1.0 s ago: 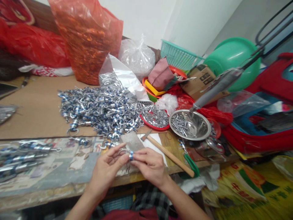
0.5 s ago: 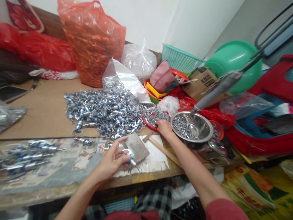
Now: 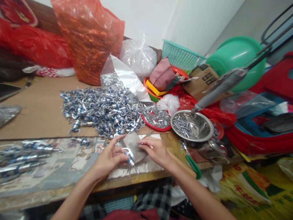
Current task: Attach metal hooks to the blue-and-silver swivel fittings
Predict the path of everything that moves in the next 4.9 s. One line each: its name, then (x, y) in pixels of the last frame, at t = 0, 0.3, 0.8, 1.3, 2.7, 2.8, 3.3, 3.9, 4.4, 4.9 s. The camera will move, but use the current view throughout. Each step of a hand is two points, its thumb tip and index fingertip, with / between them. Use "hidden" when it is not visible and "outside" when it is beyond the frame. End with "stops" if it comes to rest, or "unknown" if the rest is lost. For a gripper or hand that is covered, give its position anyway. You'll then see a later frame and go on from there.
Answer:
wooden-handled hammer: (171, 156) (171, 156) (171, 156) (171, 156) (165, 154) stops
left hand: (130, 156)/(126, 137) (130, 155)/(128, 137) (130, 156)/(128, 136) (131, 156)/(127, 136) (129, 157)/(129, 155) (129, 157)/(129, 156) (130, 156)/(133, 155) (131, 156)/(132, 148) (130, 153)/(131, 155) (131, 158)/(128, 145)
right hand: (142, 142)/(138, 142) (137, 151)/(133, 150) (135, 155)/(131, 153) (151, 147)/(143, 141) (156, 142)/(154, 138) (159, 132)/(156, 130) (158, 121)/(156, 120) (135, 152)/(133, 155) (139, 163)/(131, 161) (135, 162)/(130, 158)

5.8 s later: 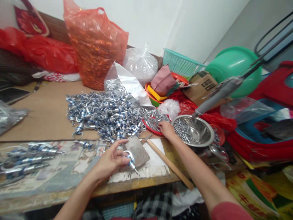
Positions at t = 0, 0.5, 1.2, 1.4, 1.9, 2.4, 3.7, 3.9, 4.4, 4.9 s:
left hand: (132, 159)/(129, 142) (131, 158)/(129, 142) (131, 159)/(129, 142) (131, 159)/(129, 142) (131, 160)/(129, 142) (131, 158)/(128, 141) (133, 160)/(134, 160) (132, 159)/(135, 160) (131, 161)/(132, 149) (130, 158)/(133, 160)
right hand: (159, 126)/(158, 126) (149, 134)/(145, 130) (136, 157)/(131, 159) (133, 164)/(128, 163) (157, 150)/(156, 141) (167, 166)/(161, 152) (157, 125)/(156, 125) (160, 125)/(158, 126) (139, 154)/(139, 145) (139, 166)/(138, 157)

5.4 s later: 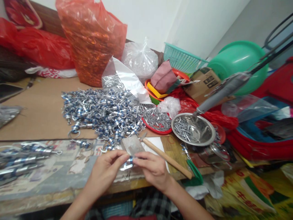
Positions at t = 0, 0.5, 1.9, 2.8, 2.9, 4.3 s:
blue-and-silver swivel hook fitting: (130, 161) (130, 164) (129, 162) (130, 164) (129, 164) (42, 161)
blue-and-silver swivel hook fitting: (83, 144) (83, 144) (83, 144) (83, 144) (83, 144) (91, 146)
left hand: (128, 157)/(130, 158) (131, 159)/(125, 145) (129, 159)/(124, 144) (129, 160)/(124, 142) (129, 159)/(123, 142) (91, 148)/(97, 137)
right hand: (140, 164)/(131, 163) (158, 124)/(155, 122) (133, 165)/(126, 163) (162, 151)/(160, 143) (165, 160)/(160, 147) (154, 124)/(153, 123)

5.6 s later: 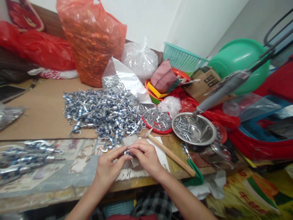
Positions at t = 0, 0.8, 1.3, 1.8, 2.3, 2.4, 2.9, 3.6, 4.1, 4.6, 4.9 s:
blue-and-silver swivel hook fitting: (128, 153) (132, 156) (132, 161) (131, 157) (129, 162) (128, 162) (129, 162) (128, 162) stops
wooden-handled hammer: (168, 152) (168, 152) (168, 152) (168, 152) (168, 152) (168, 152) (168, 152) (168, 152) (167, 152) (168, 159) (165, 168)
left hand: (129, 154)/(129, 148) (129, 153)/(131, 153) (129, 156)/(133, 160) (133, 160)/(124, 140) (128, 156)/(121, 139) (128, 156)/(123, 139) (127, 157)/(121, 134) stops
right hand: (131, 150)/(127, 152) (141, 163)/(132, 163) (141, 165)/(130, 164) (135, 161)/(133, 158) (160, 119)/(157, 117) (158, 121)/(156, 119) (160, 123)/(158, 124) (130, 154)/(126, 147) (160, 145)/(161, 138) (165, 164)/(156, 151) (162, 169)/(149, 157)

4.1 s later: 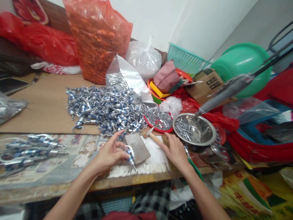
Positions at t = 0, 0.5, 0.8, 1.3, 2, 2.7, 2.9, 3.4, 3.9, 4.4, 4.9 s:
blue-and-silver swivel hook fitting: (131, 159) (131, 160) (131, 160) (133, 156) (134, 155) (132, 154) (133, 154) (132, 158) (130, 158) (136, 156) (135, 155)
wooden-handled hammer: (168, 150) (170, 157) (167, 165) (164, 146) stops
left hand: (129, 154)/(124, 131) (130, 153)/(124, 130) (130, 154)/(123, 131) (130, 154)/(131, 154) (129, 155)/(132, 148) (132, 155)/(135, 150) (131, 154)/(134, 154) (130, 154)/(132, 157) (129, 156)/(126, 142) (137, 152)/(130, 137) (135, 151)/(127, 133)
right hand: (161, 143)/(162, 137) (167, 162)/(159, 149) (164, 166)/(152, 155) (162, 125)/(159, 123) (155, 126)/(151, 124) (135, 155)/(133, 154) (135, 159)/(133, 153) (141, 160)/(132, 159) (129, 164)/(136, 147) (145, 160)/(143, 140) (160, 125)/(156, 123)

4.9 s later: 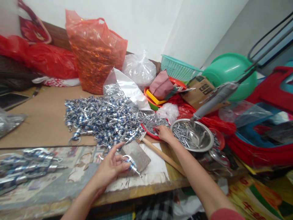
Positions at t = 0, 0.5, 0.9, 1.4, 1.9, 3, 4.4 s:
blue-and-silver swivel hook fitting: (132, 166) (132, 167) (132, 167) (132, 166) (130, 167) (132, 168) (131, 160)
wooden-handled hammer: (161, 155) (161, 155) (161, 155) (161, 155) (161, 155) (164, 175) (162, 154)
left hand: (131, 162)/(124, 143) (131, 163)/(125, 144) (131, 164)/(125, 143) (131, 164)/(126, 144) (131, 164)/(126, 145) (131, 163)/(125, 143) (131, 162)/(134, 153)

